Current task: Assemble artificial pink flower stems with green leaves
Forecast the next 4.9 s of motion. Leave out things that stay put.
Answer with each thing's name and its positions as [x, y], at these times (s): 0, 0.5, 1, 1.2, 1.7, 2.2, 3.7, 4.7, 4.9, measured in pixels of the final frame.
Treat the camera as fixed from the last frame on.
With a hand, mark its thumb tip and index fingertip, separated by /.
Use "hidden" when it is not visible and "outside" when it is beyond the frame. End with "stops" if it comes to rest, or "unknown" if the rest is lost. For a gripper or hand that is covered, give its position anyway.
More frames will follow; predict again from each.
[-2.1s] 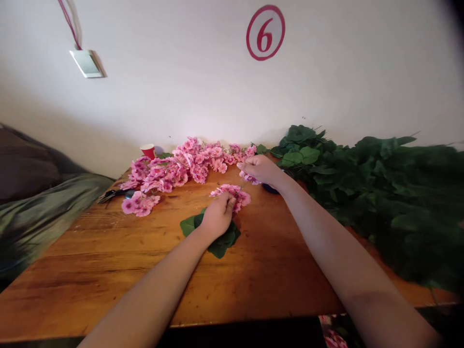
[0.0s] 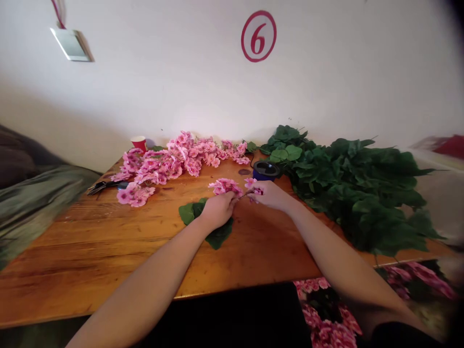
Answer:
green leafy stem with pink blossoms: [213, 213] [216, 212] [216, 213] [215, 213] [215, 212] [220, 206] [209, 207] stops
pink blossom sprig: [253, 188] [252, 198] [250, 202] [251, 200] [252, 191] [256, 186] [226, 185] hidden hidden
pink blossom sprig: hidden hidden hidden hidden hidden hidden [218, 163] [207, 179] [227, 175]
left hand: [236, 200]/[233, 204] [235, 204]/[235, 206] [231, 206]/[235, 207] [232, 206]/[234, 206] [236, 201]/[236, 201] [232, 201]/[227, 207] [219, 192]/[219, 194] [221, 195]/[222, 198] [221, 194]/[221, 194]
right hand: [248, 196]/[246, 198] [244, 199]/[246, 203] [244, 202]/[246, 206] [244, 202]/[245, 206] [244, 194]/[244, 198] [251, 186]/[250, 188] [218, 168]/[215, 164] [216, 173]/[209, 174] [239, 178]/[233, 175]

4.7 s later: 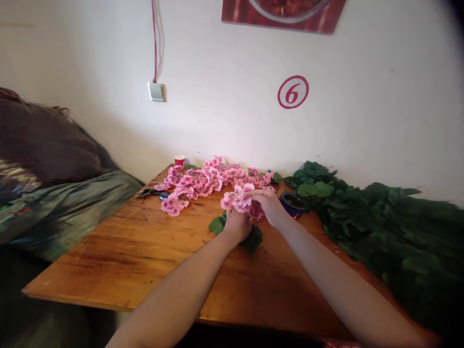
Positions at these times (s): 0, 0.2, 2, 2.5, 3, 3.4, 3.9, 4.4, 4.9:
green leafy stem with pink blossoms: [238, 228] [240, 225] [264, 206] stops
pink blossom sprig: [241, 200] [260, 199] [284, 226] [279, 223] [276, 225] [275, 224] [275, 229] [273, 225] [270, 222]
left hand: [250, 218]/[250, 221] [250, 216]/[250, 217] [284, 229]/[288, 211] [276, 221]/[281, 211] [275, 219]/[278, 213] [275, 218]/[273, 220] [280, 222]/[281, 224] [278, 221]/[275, 224] [273, 215]/[270, 223]
right hand: [250, 196]/[243, 195] [272, 204]/[265, 200] unknown

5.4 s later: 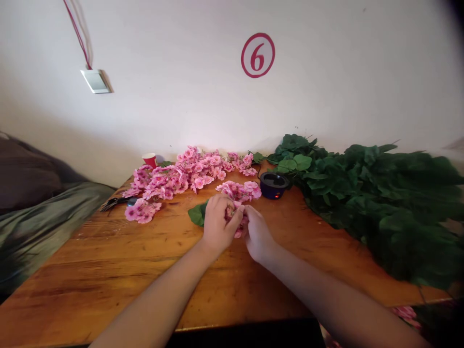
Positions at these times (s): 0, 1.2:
right hand: [239, 206]/[240, 213] [251, 200]/[253, 207]

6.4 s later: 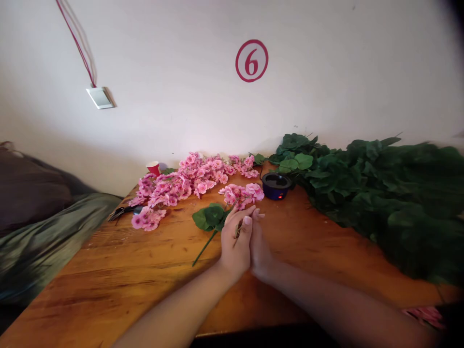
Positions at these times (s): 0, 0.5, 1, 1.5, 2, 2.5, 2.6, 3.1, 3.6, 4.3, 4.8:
green leafy stem with pink blossoms: [218, 215] [218, 215] [218, 215] [223, 221] [224, 219] [224, 223] stops
pink blossom sprig: [243, 229] [240, 229] [256, 204] [263, 200] [268, 195] [276, 171] [278, 173] [273, 174] [275, 169] [273, 170] [267, 167]
left hand: [249, 218]/[257, 211] [245, 217]/[254, 216] [214, 204]/[224, 198] [235, 211]/[228, 217] [230, 213]/[230, 215] [231, 215]/[230, 216] [231, 214]/[230, 216] stops

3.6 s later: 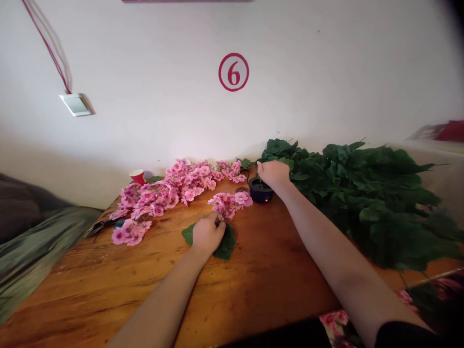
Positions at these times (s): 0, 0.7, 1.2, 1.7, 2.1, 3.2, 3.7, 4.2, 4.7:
green leafy stem with pink blossoms: [215, 230] [215, 230] [214, 232] [214, 231] [214, 231] [213, 231] [214, 231] [213, 231] [205, 227]
pink blossom sprig: [260, 174] [258, 176] [253, 173] [233, 184] [233, 185] [235, 188] [235, 188] [233, 189] [230, 191]
right hand: [260, 163]/[265, 172] [256, 166]/[262, 175] [250, 160]/[253, 175] [228, 175]/[239, 191] [229, 176]/[241, 190] [229, 176]/[239, 191] [229, 177]/[236, 192] [228, 178]/[237, 191] [228, 201]/[224, 189]

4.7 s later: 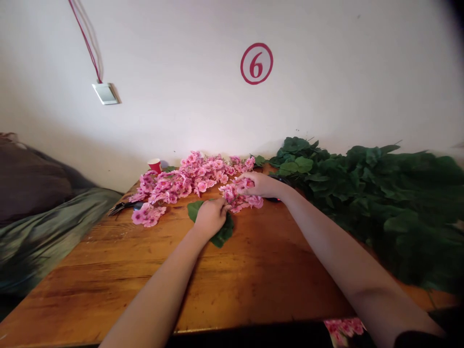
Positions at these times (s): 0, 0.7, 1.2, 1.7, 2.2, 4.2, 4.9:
green leafy stem with pink blossoms: [217, 217] [207, 214] [207, 214] [208, 211] [220, 211] [221, 215] [220, 215]
pink blossom sprig: [254, 201] [246, 205] [248, 209] [251, 211] [259, 196] [259, 206] [258, 207]

